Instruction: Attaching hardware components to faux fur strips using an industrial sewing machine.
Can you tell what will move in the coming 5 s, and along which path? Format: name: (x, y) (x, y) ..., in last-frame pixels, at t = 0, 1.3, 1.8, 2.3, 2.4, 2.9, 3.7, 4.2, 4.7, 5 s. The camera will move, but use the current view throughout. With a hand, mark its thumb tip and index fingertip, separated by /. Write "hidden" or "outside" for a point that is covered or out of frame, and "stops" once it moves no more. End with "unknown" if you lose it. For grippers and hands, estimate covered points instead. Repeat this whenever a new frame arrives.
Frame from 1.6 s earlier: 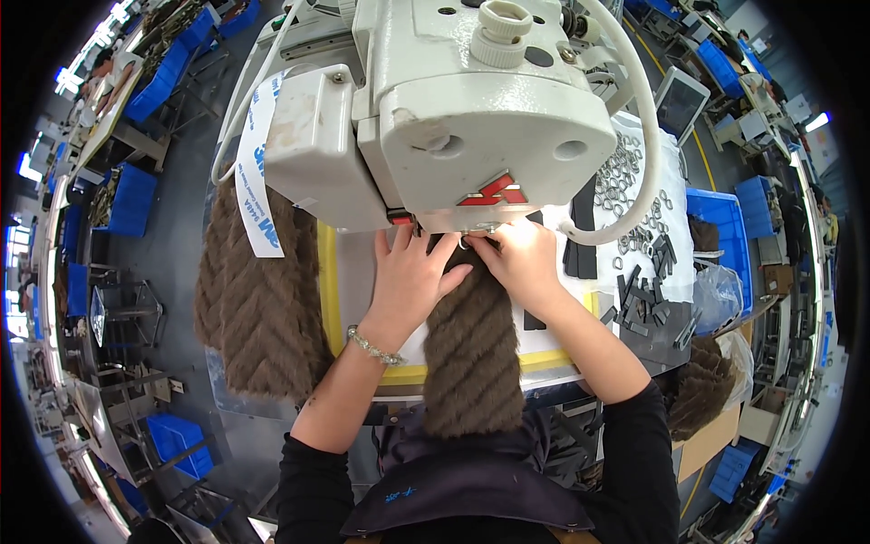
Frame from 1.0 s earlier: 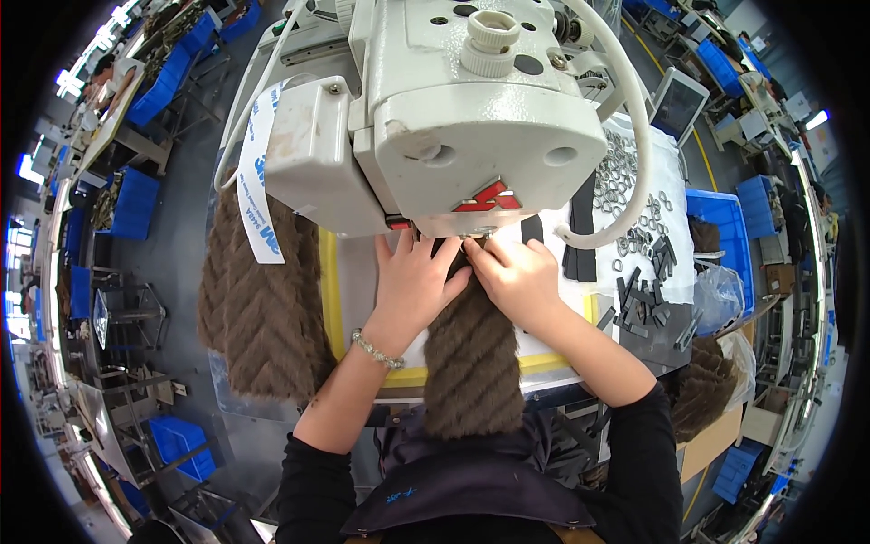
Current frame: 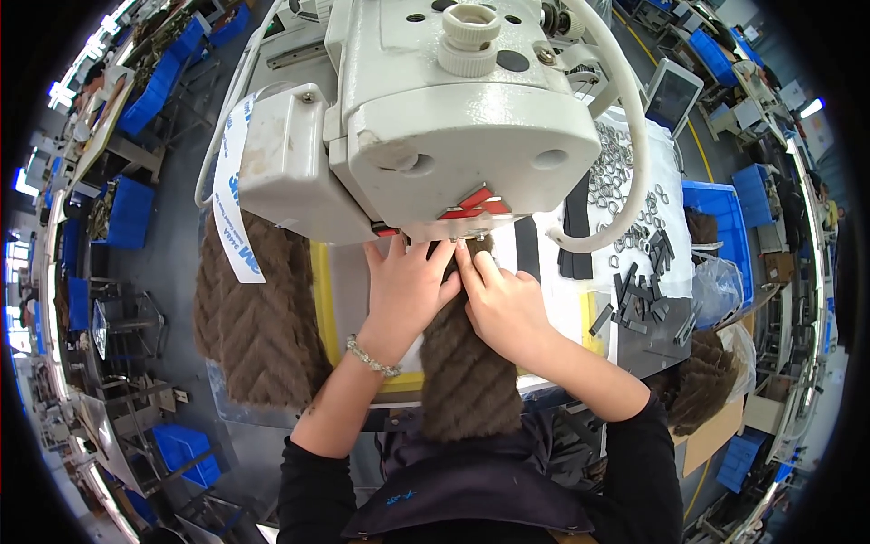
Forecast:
right hand: (475, 290)/(465, 243) (474, 290)/(464, 243) (473, 289)/(465, 242) (470, 291)/(463, 244) (470, 291)/(463, 243) (472, 296)/(463, 249) (468, 293)/(460, 247) (461, 244)/(475, 220) (462, 251)/(471, 234) (469, 255)/(473, 248)

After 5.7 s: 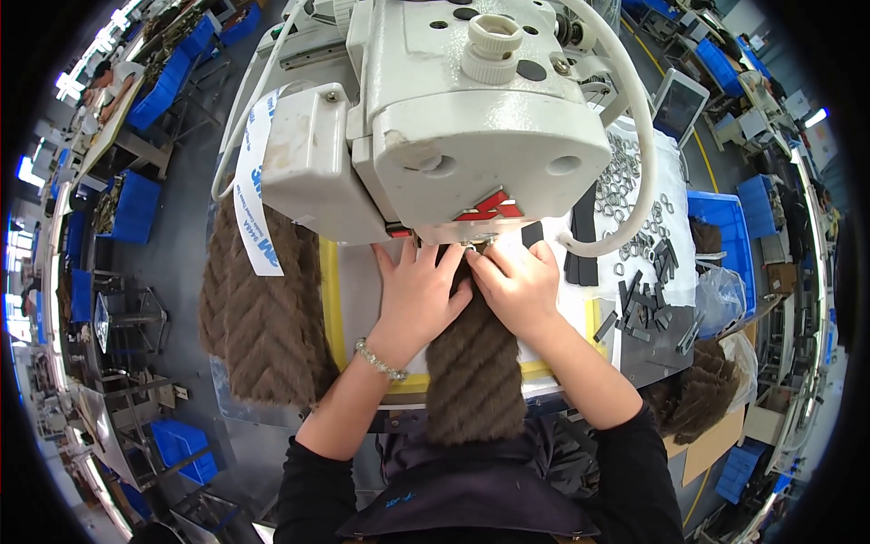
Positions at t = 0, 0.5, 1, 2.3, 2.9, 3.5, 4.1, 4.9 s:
right hand: (480, 268)/(475, 256) (481, 254)/(476, 243) (476, 252)/(479, 240) (475, 249)/(480, 241) (478, 252)/(476, 244) (482, 289)/(474, 245) (477, 293)/(472, 248) (477, 295)/(472, 248)

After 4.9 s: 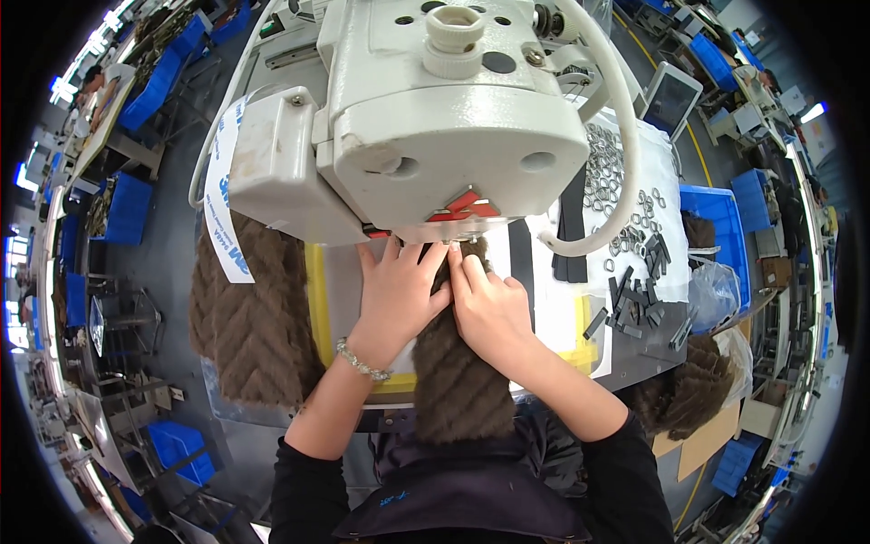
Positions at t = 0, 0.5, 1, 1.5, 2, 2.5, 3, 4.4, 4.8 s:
brown faux fur strip with black strap and metal ring: (459, 350) (460, 351) (466, 349) (461, 346) (461, 347) (463, 347) (459, 342) (473, 413) (468, 420)
left hand: (447, 277)/(441, 246) (445, 278)/(442, 241) (446, 281)/(443, 242) (438, 279)/(427, 233) (435, 288)/(425, 239) (430, 313)/(420, 249) (398, 403)/(384, 335) (453, 426)/(422, 362) (475, 426)/(431, 358)
right hand: (465, 292)/(459, 246) (464, 292)/(459, 246) (466, 287)/(462, 242) (458, 281)/(454, 236) (460, 292)/(455, 245) (465, 317)/(462, 265) (521, 420)/(521, 347) (492, 384)/(487, 369) (494, 393)/(494, 358)

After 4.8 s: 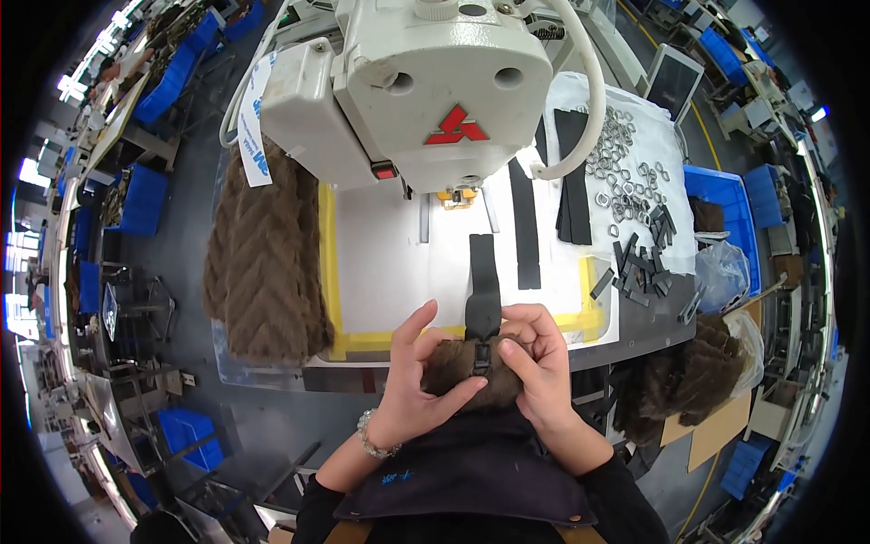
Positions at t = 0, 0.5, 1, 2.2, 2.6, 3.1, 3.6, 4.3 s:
brown faux fur strip with black strap and metal ring: (473, 375) (477, 368) (474, 363) (501, 366) (486, 395) (467, 413) (599, 404) (695, 362)
left hand: (480, 385)/(437, 309) (477, 370)/(449, 311) (477, 363)/(436, 295) (357, 366)/(289, 298) (353, 330)/(278, 271) (430, 287)/(327, 225) (530, 427)/(545, 366) (540, 406)/(562, 375)
right hand: (499, 347)/(499, 311) (502, 331)/(500, 300) (490, 354)/(495, 333) (513, 370)/(515, 375) (493, 385)/(499, 373) (474, 415)/(449, 377) (641, 404)/(650, 348) (732, 362)/(741, 365)

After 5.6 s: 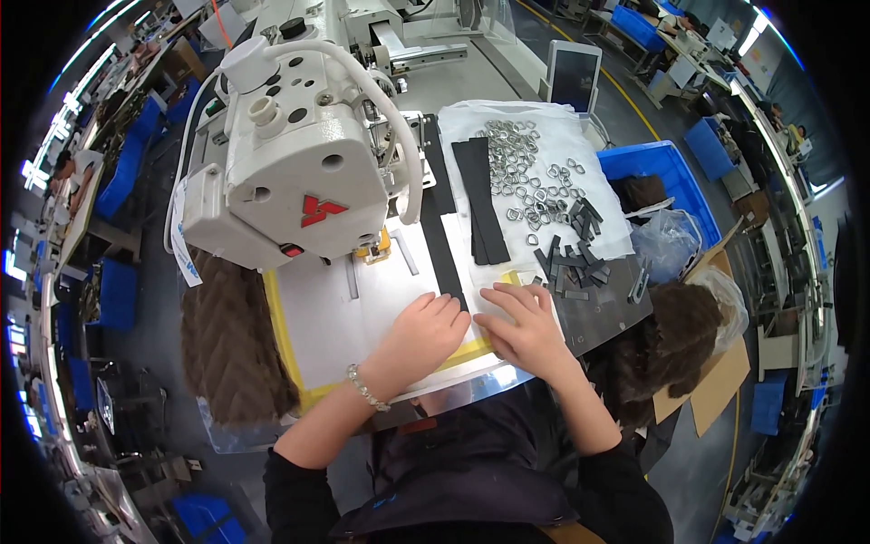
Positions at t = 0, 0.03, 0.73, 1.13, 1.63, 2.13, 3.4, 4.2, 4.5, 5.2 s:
left hand: (453, 330)/(456, 322) (453, 329)/(456, 321) (453, 302)/(465, 280) (437, 290)/(435, 253) (438, 290)/(436, 260) (438, 294)/(439, 264) (440, 298)/(441, 274) (441, 300)/(444, 271) (447, 299)/(450, 281) (441, 294)/(448, 285)
right hand: (492, 333)/(483, 320) (491, 331)/(482, 319) (475, 314)/(473, 291) (451, 287)/(447, 276) (456, 290)/(452, 286) (457, 291)/(452, 286) (458, 293)/(453, 290) (460, 300)/(457, 288) (462, 292)/(461, 270) (452, 255)/(430, 249)

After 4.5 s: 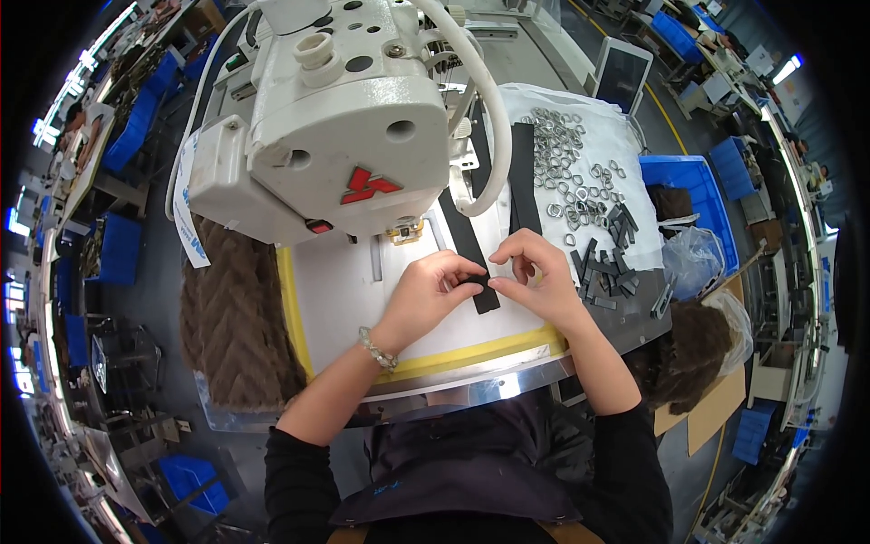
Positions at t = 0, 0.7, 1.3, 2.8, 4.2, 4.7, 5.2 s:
black webbing strap: (465, 242) (467, 241) (490, 254) (486, 270) (452, 246) (448, 246) (421, 244)
left hand: (475, 290)/(480, 272) (471, 286)/(481, 278) (493, 344)/(511, 335) (462, 368)/(478, 356) (442, 322)/(454, 309) (441, 320)/(451, 309) (438, 301)/(441, 268)
right hand: (492, 286)/(495, 263) (489, 246)/(464, 235) (495, 206)/(469, 193) (481, 291)/(462, 277) (473, 239)/(449, 221) (478, 231)/(463, 213) (486, 229)/(460, 207)

